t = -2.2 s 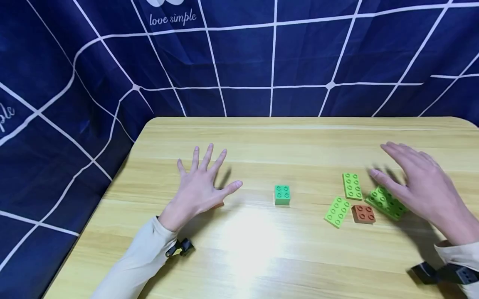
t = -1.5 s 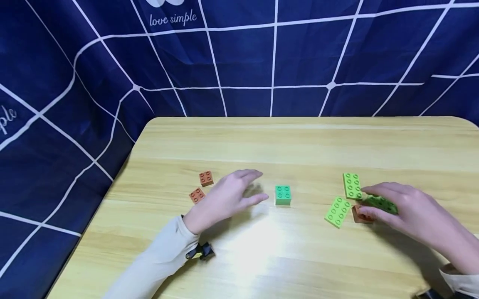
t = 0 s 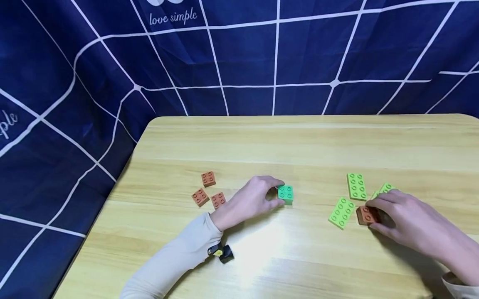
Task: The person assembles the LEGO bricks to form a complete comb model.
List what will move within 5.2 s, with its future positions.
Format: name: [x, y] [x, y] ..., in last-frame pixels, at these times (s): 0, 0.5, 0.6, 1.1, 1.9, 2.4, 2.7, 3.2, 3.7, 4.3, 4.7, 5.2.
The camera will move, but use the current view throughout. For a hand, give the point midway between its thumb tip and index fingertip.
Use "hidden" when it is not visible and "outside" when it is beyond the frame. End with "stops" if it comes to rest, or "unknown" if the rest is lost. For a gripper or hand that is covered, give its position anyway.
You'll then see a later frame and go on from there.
brown 2x2 brick: [367, 215] [353, 199] [343, 195] [304, 192] [293, 191] stops
right hand: [371, 218] [359, 202] [348, 198] [312, 193] [302, 191] stops

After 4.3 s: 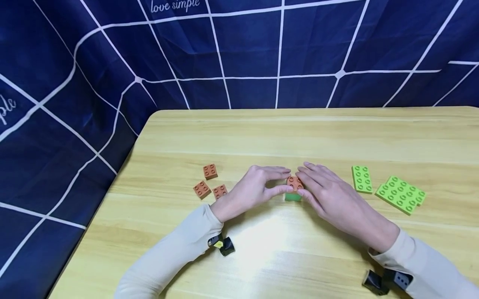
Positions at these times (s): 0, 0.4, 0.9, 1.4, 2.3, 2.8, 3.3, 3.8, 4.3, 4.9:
lime green 2x4 plate: hidden hidden hidden hidden [345, 207] [336, 197] [317, 179] [308, 184] stops
right hand: [304, 183] [304, 184] [305, 183] [309, 182] [355, 202] [344, 198] [322, 180] [311, 185] stops

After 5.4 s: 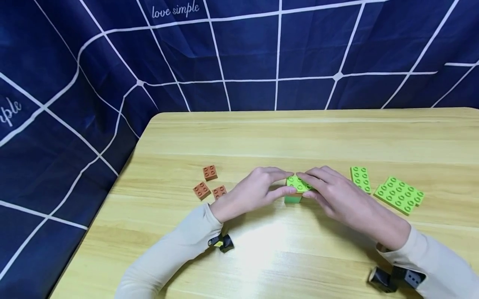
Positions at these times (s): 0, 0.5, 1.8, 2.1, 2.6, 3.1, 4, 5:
left hand: [303, 183] [302, 184] [302, 184] [303, 185] [304, 185] [302, 185] [228, 176] [223, 178]

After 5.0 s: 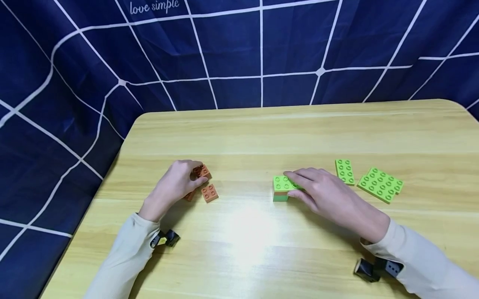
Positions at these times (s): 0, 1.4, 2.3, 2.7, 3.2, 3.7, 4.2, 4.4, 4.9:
brown 2x2 brick: [202, 173] [215, 176] [251, 174] [263, 178] [277, 176] stops
left hand: [211, 177] [224, 175] [259, 176] [274, 179] [286, 180] [284, 180] [285, 181] [286, 180] [285, 177]
right hand: [291, 184] [291, 182] [290, 182] [288, 178] [290, 174] stops

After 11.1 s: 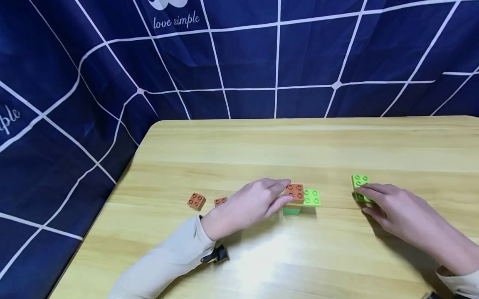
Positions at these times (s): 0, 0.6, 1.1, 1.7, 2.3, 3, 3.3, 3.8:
lime green 2x4 plate: [362, 189] [363, 204] [362, 202] [359, 202] [350, 198] [310, 183] [306, 186] [303, 188]
right hand: [361, 197] [362, 202] [369, 205] [364, 203] [355, 195] [313, 182] [310, 185] [305, 188]

